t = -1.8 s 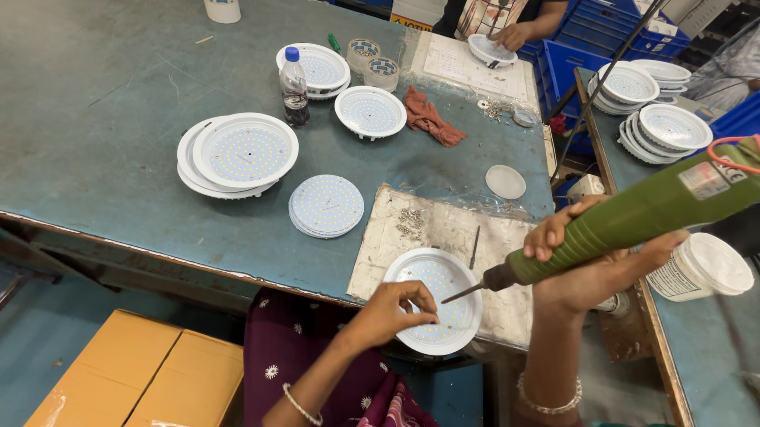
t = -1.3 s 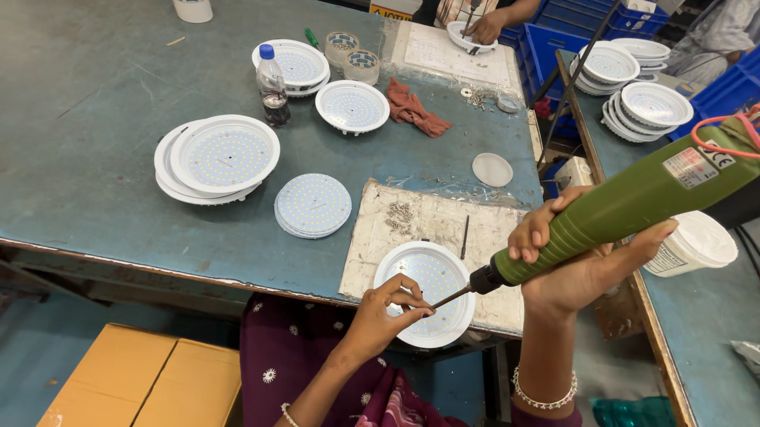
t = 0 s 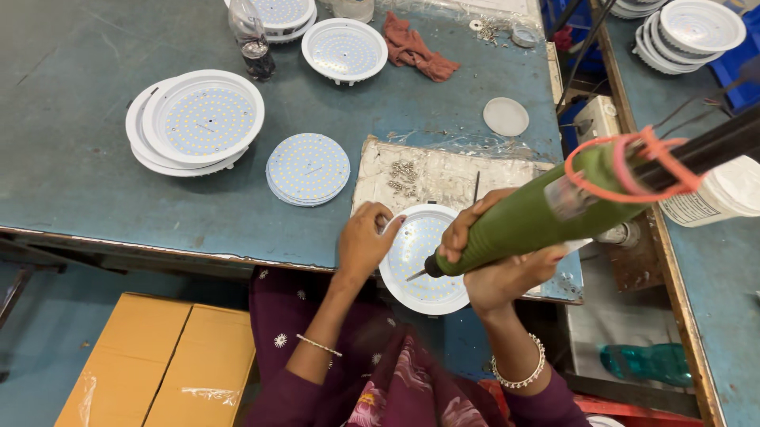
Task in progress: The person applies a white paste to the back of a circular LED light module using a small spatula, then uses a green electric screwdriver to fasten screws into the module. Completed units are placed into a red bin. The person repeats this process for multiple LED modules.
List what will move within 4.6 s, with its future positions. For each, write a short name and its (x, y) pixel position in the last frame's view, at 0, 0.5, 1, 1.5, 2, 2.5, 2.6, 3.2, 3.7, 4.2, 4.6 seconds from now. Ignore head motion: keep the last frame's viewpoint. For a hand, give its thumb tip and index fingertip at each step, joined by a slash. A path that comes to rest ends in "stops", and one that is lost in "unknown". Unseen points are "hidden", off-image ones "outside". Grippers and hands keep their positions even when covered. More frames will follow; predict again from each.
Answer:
green electric screwdriver: (540, 213) (513, 246) (511, 254) (518, 218) (515, 147) (497, 162) (491, 162) (577, 160) (573, 169) (557, 172) (611, 204)
left hand: (402, 219)/(385, 217) (407, 220)/(383, 233) (406, 219)/(384, 232) (405, 218)/(385, 230) (402, 216)/(387, 226) (402, 218)/(385, 229) stops
right hand: (577, 258)/(485, 210) (537, 297)/(465, 233) (532, 307)/(463, 238) (552, 258)/(473, 211) (550, 180)/(481, 149) (433, 164)/(448, 165) (428, 166)/(442, 167) (519, 154)/(532, 156) (516, 163)/(531, 167) (500, 169)/(513, 174) (534, 194)/(548, 193)

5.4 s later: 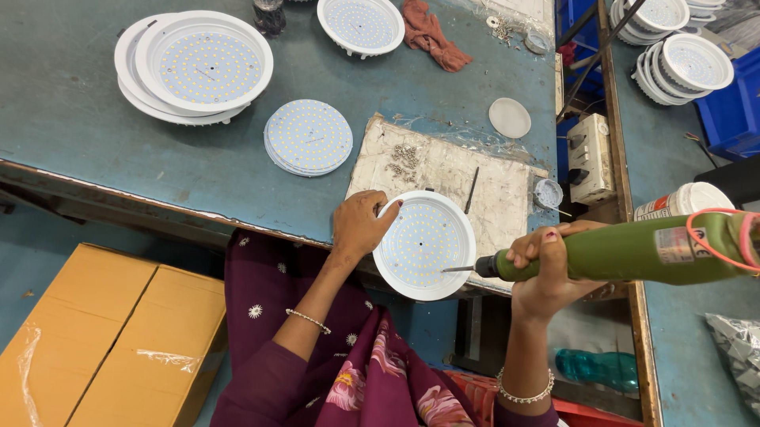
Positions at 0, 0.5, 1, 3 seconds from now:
green electric screwdriver: (617, 253) (617, 257) (608, 276) hidden
right hand: (553, 232)/(567, 233) (559, 234)/(571, 236) (539, 245)/(559, 249) outside

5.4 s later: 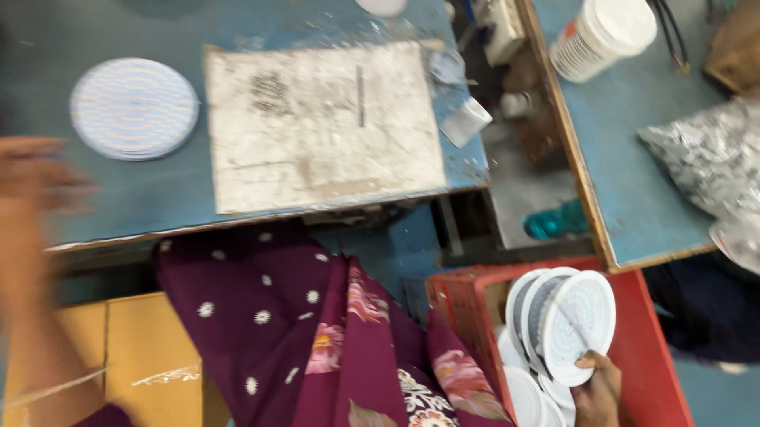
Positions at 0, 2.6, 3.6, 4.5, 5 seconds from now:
stack of round white LED modules: (565, 325) hidden outside stops
round white LED module: hidden (522, 362) (242, 10) outside (310, 133)
round white LED module: hidden hidden (218, 14) outside outside
left hand: (57, 183)/(66, 174) (148, 153)/(157, 149) (169, 140)/(123, 102) (168, 129)/(133, 93) (184, 161)/(181, 144)
right hand: (580, 344)/(576, 326) (542, 394)/(544, 396) (305, 30)/(301, 21) outside (368, 129)/(365, 142)

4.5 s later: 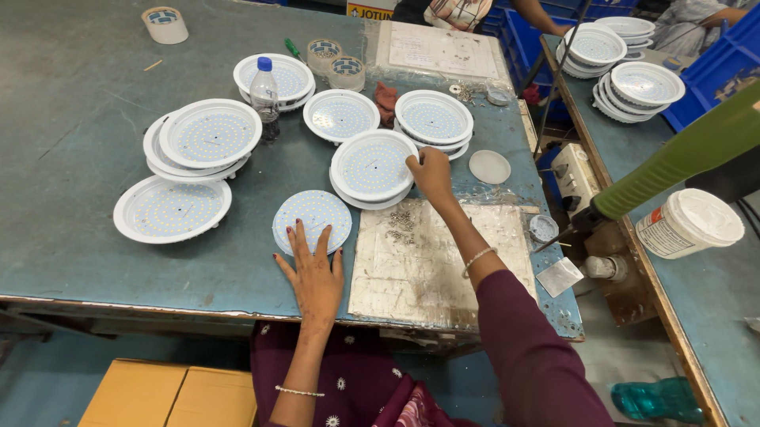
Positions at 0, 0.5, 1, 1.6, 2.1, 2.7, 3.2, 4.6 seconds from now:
round white LED module: (374, 164) (439, 270) (429, 305) (424, 312) stops
left hand: (339, 251)/(328, 226) (358, 279)/(357, 266) (389, 306)/(383, 281) (389, 301)/(378, 269) (435, 349)/(427, 289) (420, 353)/(432, 293) (409, 353)/(437, 297) (402, 349)/(436, 299)
right hand: (409, 155)/(418, 161) (487, 276)/(481, 285) (476, 307)/(475, 309) (451, 302)/(449, 288) (456, 292)/(451, 284) stops

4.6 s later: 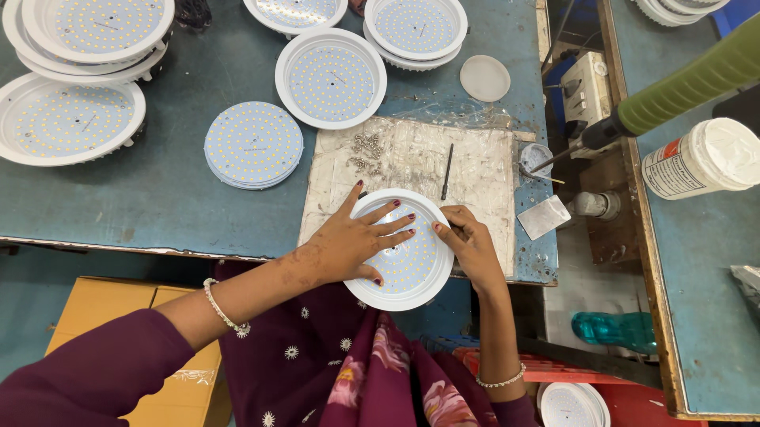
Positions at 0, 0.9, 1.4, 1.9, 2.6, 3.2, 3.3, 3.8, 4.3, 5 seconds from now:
green electric screwdriver: (677, 93) (677, 93) (677, 93) (722, 135) (685, 184) (678, 180) (676, 180) (652, 191) (607, 224) (587, 235)
left hand: (373, 285)/(415, 235) (360, 181)/(361, 174) (362, 169)/(359, 166) (450, 266)/(442, 249) (450, 280)/(446, 251) (444, 277)/(444, 243) (446, 277)/(444, 242) (435, 272)/(440, 241) (415, 279)/(427, 239) (413, 279)/(424, 239)
right hand: (435, 226)/(430, 217) (441, 223)/(437, 215) outside outside/(701, 145) outside/(606, 227) outside/(592, 223) outside/(592, 223) (749, 260)/(563, 223) (638, 294)/(521, 229) (615, 300)/(512, 231)

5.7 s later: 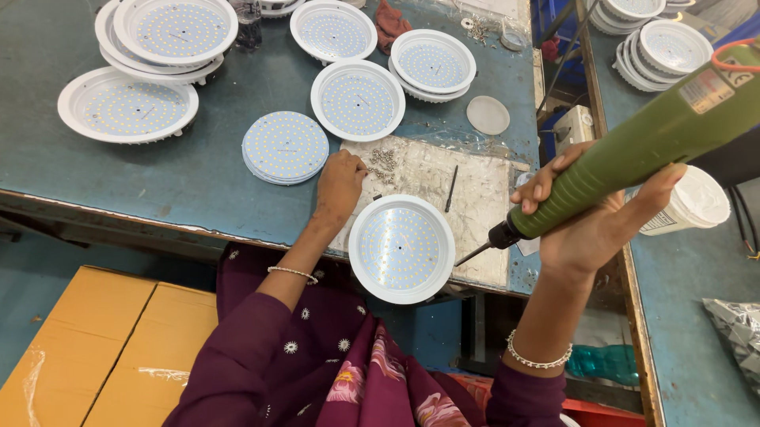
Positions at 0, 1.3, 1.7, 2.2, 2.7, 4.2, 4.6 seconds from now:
green electric screwdriver: (617, 160) (607, 164) (609, 160) (591, 146) (539, 140) (579, 129) (602, 143)
left hand: (366, 170)/(361, 170) (422, 269)/(432, 239) (421, 268)/(428, 242) (412, 254)/(414, 224) (402, 261)/(402, 236) (374, 183)/(374, 177) (378, 173)/(374, 170)
right hand: (693, 201)/(565, 184) (666, 203)/(533, 193) (668, 202)/(533, 191) (631, 192)/(521, 170) (567, 178)/(492, 150) (625, 162)/(536, 132) (678, 171)/(571, 159)

